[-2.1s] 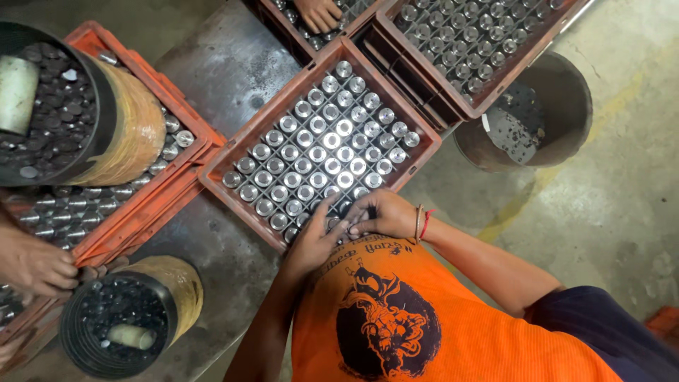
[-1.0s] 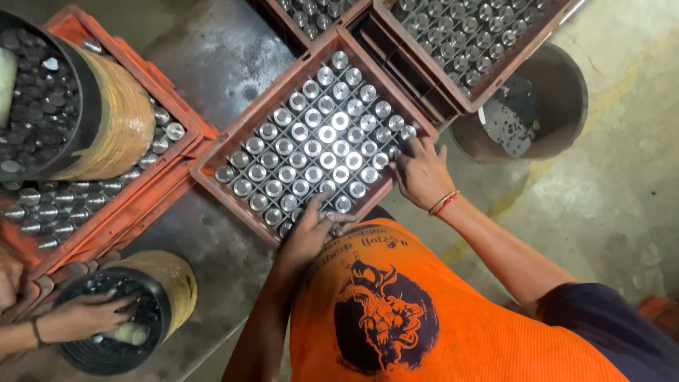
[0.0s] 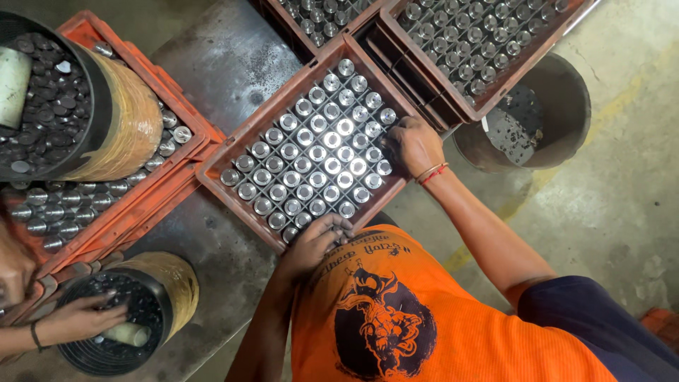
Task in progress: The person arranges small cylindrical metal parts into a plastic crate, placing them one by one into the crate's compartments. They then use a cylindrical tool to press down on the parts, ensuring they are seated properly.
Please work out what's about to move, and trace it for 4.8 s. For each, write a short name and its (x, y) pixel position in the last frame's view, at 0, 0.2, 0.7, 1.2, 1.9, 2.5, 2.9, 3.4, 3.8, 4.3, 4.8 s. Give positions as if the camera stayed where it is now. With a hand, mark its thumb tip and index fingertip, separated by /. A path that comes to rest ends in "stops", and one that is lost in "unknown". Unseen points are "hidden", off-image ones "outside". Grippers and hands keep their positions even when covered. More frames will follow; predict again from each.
handful of small dark metal discs: (339, 235) (337, 232) (337, 235) (343, 233) (340, 227) (335, 229) (334, 228) (339, 227) (342, 223) (329, 232) (320, 217)
left hand: (337, 233)/(348, 231) (335, 233)/(348, 228) (335, 227)/(344, 223) (339, 222)/(352, 223) (340, 216)/(348, 228) (335, 222)/(342, 218) (337, 220)/(341, 218) (340, 215)/(341, 219) (345, 221)/(342, 221) (330, 237)/(331, 224) (320, 225)/(311, 213)
right hand: (383, 142)/(390, 137) (387, 156)/(389, 143) (402, 164)/(402, 158) (397, 177)/(404, 170) (347, 214)/(344, 212) (383, 134)/(379, 125) (389, 135)/(380, 124) (379, 150)/(374, 134) (340, 211)/(346, 210) (371, 122)/(368, 113) (333, 213)/(318, 193)

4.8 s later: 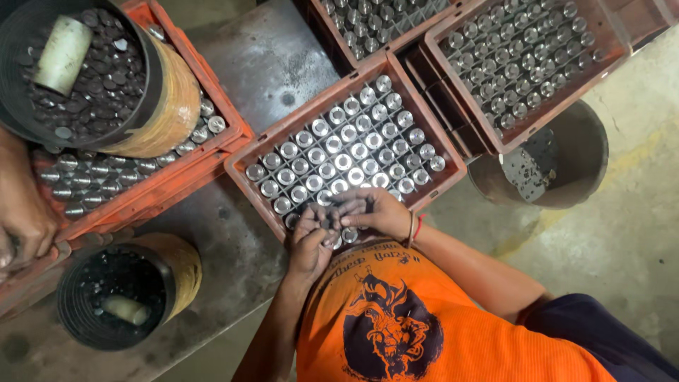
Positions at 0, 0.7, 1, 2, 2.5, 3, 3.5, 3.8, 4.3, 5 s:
handful of small dark metal discs: (331, 224) (340, 226) (339, 217) (341, 211) (340, 213) (344, 222) (341, 213) (350, 219) (347, 218) (345, 216)
left hand: (329, 231)/(322, 218) (341, 221)/(329, 210) (328, 213)/(329, 205) (342, 206)/(343, 192) (345, 209)/(340, 195) (341, 215)/(346, 208) (349, 210)/(339, 201) (351, 222)/(354, 211) (347, 212)/(345, 204) (354, 217)/(353, 193)
right hand: (345, 222)/(333, 200) (351, 219)/(345, 197) (360, 217)/(351, 201) (373, 142)/(363, 124) (358, 198)/(350, 195) (363, 109)/(358, 97) (348, 208)/(356, 208) (364, 108)/(374, 108) (382, 97)/(375, 86) (364, 181)/(361, 176)

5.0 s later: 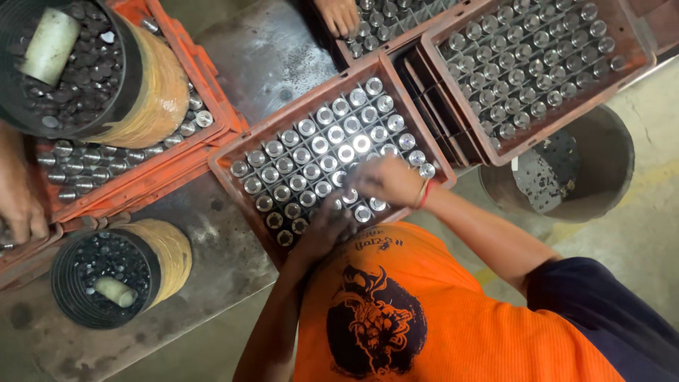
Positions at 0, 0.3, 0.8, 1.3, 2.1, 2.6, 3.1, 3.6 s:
handful of small dark metal discs: (339, 215) (339, 226) (330, 211) (333, 208) (324, 229) (328, 222) hidden hidden
left hand: (348, 217)/(349, 193) (338, 228)/(347, 216) (334, 214)/(329, 193) (335, 203)/(343, 191) (324, 243)/(325, 209) (329, 237)/(335, 205) (321, 213)/(326, 179) (327, 193)/(342, 174)
right hand: (358, 182)/(355, 177) (387, 103)/(390, 98) (368, 168)/(359, 145) (346, 227)/(336, 216) (404, 120)/(398, 108) (400, 110)/(401, 103) (403, 136)/(398, 109) (352, 233)/(343, 223)

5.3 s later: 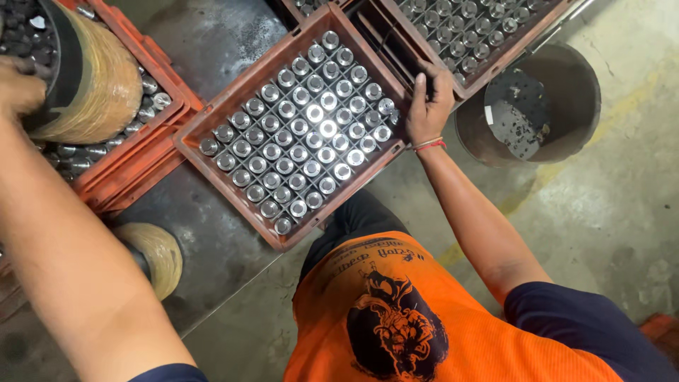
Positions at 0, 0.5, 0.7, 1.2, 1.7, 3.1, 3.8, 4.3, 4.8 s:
right hand: (422, 75)/(422, 65) (418, 74)/(419, 64) (418, 74)/(418, 64) (369, 129)/(367, 118) (359, 176)/(357, 170) (359, 197)/(355, 175) (400, 123)/(399, 119) (394, 146)/(401, 135) (387, 132)/(394, 117)

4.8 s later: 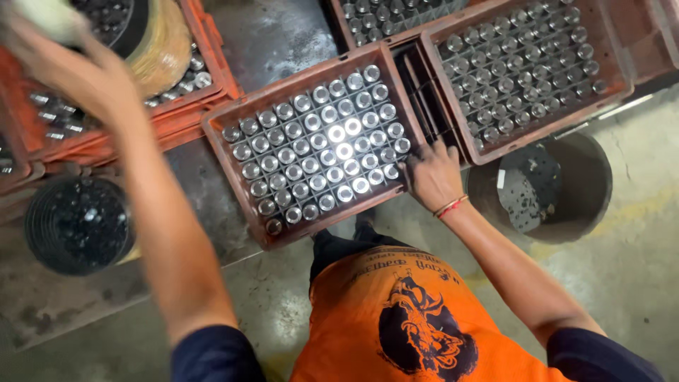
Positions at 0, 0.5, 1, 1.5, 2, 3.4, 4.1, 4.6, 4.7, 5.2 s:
off-white cylindrical pressing tool: (49, 17) (319, 195) (279, 209) (256, 213) (249, 160) (249, 133) (279, 167) (288, 215) (299, 206) (298, 194)
left hand: (108, 35)/(26, 19) (319, 207)/(300, 184) (263, 208)/(266, 192) (275, 206)/(268, 193) (304, 212)/(273, 190) (304, 214)/(272, 192) stops
right hand: (398, 167)/(410, 157) (334, 194)/(331, 151) (305, 213)/(301, 181) (292, 210)/(283, 183) (274, 168)/(271, 146) (281, 126)/(279, 93) (303, 174)/(304, 143) (319, 212)/(317, 188) (323, 212)/(322, 189) (326, 196)/(324, 172)

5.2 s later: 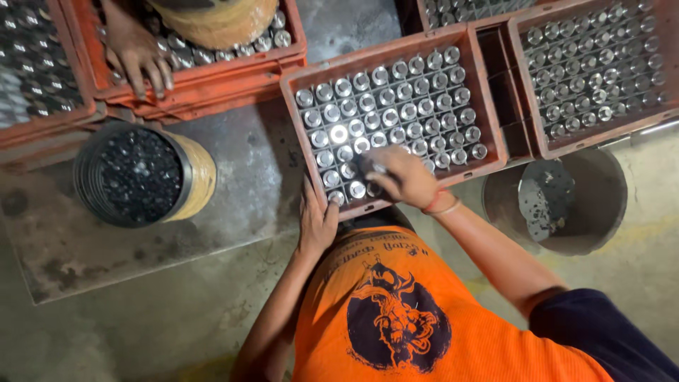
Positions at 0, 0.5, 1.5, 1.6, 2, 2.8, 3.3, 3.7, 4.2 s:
off-white cylindrical pressing tool: (370, 167) (385, 107) (381, 54) (363, 74) (391, 90) (385, 155) (434, 176) (406, 159) (436, 103)
right hand: (377, 177)/(379, 153) (371, 124)/(374, 99) (361, 68)/(371, 30) (362, 79)/(368, 42) (386, 96)/(397, 65) (392, 161)/(400, 134) (415, 186)/(430, 166) (410, 167)/(421, 143) (411, 119)/(426, 88)

